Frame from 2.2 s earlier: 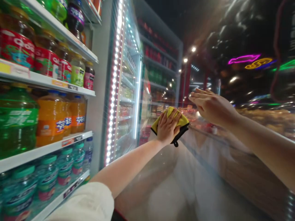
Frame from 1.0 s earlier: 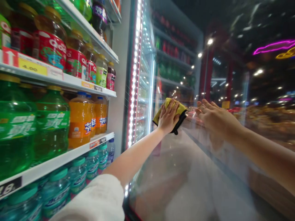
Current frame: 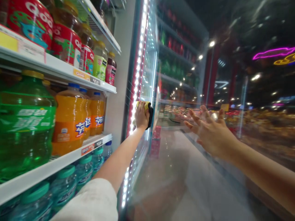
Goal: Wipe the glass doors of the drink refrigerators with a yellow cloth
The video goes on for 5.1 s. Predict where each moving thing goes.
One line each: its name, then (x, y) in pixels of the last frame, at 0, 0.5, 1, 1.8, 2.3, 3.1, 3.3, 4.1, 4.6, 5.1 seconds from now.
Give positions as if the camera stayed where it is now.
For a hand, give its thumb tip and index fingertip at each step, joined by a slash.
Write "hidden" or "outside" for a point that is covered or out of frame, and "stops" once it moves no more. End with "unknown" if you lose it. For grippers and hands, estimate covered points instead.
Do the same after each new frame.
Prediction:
yellow cloth with black trim: (144, 115) (144, 107) (146, 117) (182, 115) (200, 98) (241, 131) (227, 108) outside outside outside
left hand: (147, 110)/(145, 103) (147, 100)/(145, 95) (151, 110)/(149, 103) (190, 114)/(192, 100) (211, 94)/(211, 78) (255, 136)/(275, 120) (244, 111)/(252, 91) outside outside outside
right hand: (200, 137)/(184, 123) (200, 138)/(185, 122) (201, 137)/(185, 121) (241, 125)/(218, 110) (270, 126)/(249, 105) outside outside unknown

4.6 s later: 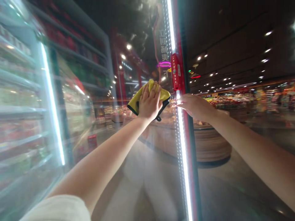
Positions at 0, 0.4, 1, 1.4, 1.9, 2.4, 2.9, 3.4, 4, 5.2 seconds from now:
yellow cloth with black trim: (149, 99) (160, 106) (164, 136) (165, 143) (148, 147) (124, 155) (91, 136) (107, 133) (84, 148) (27, 176)
left hand: (160, 102)/(162, 89) (170, 111)/(174, 105) (172, 140)/(176, 135) (173, 146)/(177, 139) (154, 149)/(161, 138) (132, 155)/(134, 141) (102, 136)/(104, 122) (114, 135)/(117, 121) (93, 148)/(94, 133) (38, 171)/(27, 156)
right hand: (182, 107)/(176, 109) (189, 108)/(180, 109) (187, 120)/(177, 120) (184, 127)/(173, 126) (171, 130)/(162, 127) (158, 138)/(148, 131) (151, 143)/(141, 134) (142, 142)/(133, 133) (126, 143)/(117, 135) (82, 155)/(80, 145)

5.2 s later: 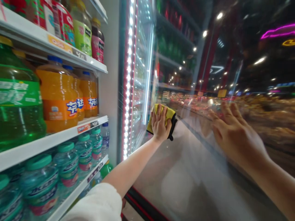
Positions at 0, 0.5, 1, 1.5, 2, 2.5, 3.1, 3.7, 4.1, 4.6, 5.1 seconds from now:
yellow cloth with black trim: (162, 121) (144, 126) (134, 114) (141, 109) (152, 104) (154, 111) (179, 125) (202, 133) (255, 118) (276, 100) outside
left hand: (166, 120)/(164, 108) (149, 123)/(145, 113) (138, 112)/(137, 103) (144, 105)/(141, 97) (155, 101)/(152, 89) (161, 109)/(159, 98) (187, 129)/(194, 118) (214, 139)/(229, 132) (272, 130)/outside outside outside
right hand: (216, 125)/(211, 114) (203, 127)/(208, 116) (203, 127)/(209, 116) (203, 128)/(207, 114) (205, 130)/(204, 114) (243, 143)/(230, 133) (260, 147)/(246, 135) outside/(288, 138) outside outside outside

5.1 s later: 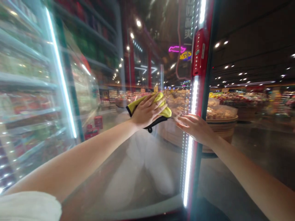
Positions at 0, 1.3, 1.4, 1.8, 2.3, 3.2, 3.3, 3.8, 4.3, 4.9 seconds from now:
yellow cloth with black trim: (149, 110) (190, 102) (189, 107) (179, 143) (169, 144) (114, 148) (124, 152) (96, 157) (62, 164) (34, 172)
left hand: (160, 117)/(167, 108) (202, 110)/(208, 98) (202, 117)/(209, 105) (185, 149)/(194, 149) (176, 150)/(182, 146) (125, 147)/(125, 135) (133, 152)/(133, 141) (106, 153)/(103, 141) (73, 157)/(65, 145) (45, 162)/(31, 152)
right hand: (184, 125)/(177, 125) (226, 108)/(210, 106) (224, 108)/(208, 106) (209, 120)/(200, 121) (194, 134)/(185, 135) (166, 142)/(158, 141) (157, 144)/(149, 144) (141, 149)/(135, 148) (123, 149)/(118, 147) (113, 150)/(108, 141)

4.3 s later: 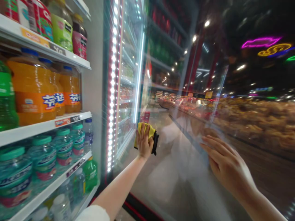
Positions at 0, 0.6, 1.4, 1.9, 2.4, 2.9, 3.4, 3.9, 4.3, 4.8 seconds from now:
yellow cloth with black trim: (146, 138) (132, 136) (132, 129) (118, 139) (128, 128) (132, 130) (134, 130) (148, 139) (168, 155) (188, 161)
left hand: (151, 135)/(150, 125) (136, 131)/(132, 122) (135, 127)/(133, 118) (121, 137)/(119, 129) (133, 128)/(131, 119) (134, 129)/(131, 121) (136, 127)/(131, 118) (154, 140)/(153, 129) (175, 162)/(183, 157) (192, 166)/(203, 162)
right hand: (210, 150)/(200, 145) (194, 145)/(188, 135) (193, 150)/(184, 134) (194, 148)/(183, 136) (191, 147)/(183, 135) (190, 145)/(185, 136) (192, 146)/(185, 132) (208, 154)/(197, 144) (226, 165)/(220, 148) (225, 162)/(223, 145)

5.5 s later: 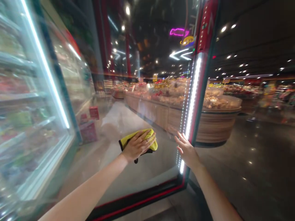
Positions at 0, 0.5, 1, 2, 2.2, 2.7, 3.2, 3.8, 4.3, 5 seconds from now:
yellow cloth with black trim: (139, 142) (156, 140) (170, 147) (166, 146) (149, 138) (128, 141) (103, 152) (71, 168) (44, 174) (9, 219)
left hand: (150, 144)/(159, 138) (164, 140)/(171, 139) (176, 139)/(176, 138) (170, 150)/(176, 145) (156, 144)/(160, 136) (136, 145)/(139, 135) (111, 154)/(113, 143) (84, 166)/(79, 155) (59, 172)/(54, 160) (18, 203)/outside
right hand: (180, 146)/(172, 137) (183, 147)/(175, 141) (193, 147)/(184, 143) (186, 146)/(182, 146) (182, 146)/(178, 145) (172, 148)/(169, 147) (152, 155)/(148, 155) (113, 159)/(103, 157) (96, 164)/(89, 160) (86, 176)/(79, 172)

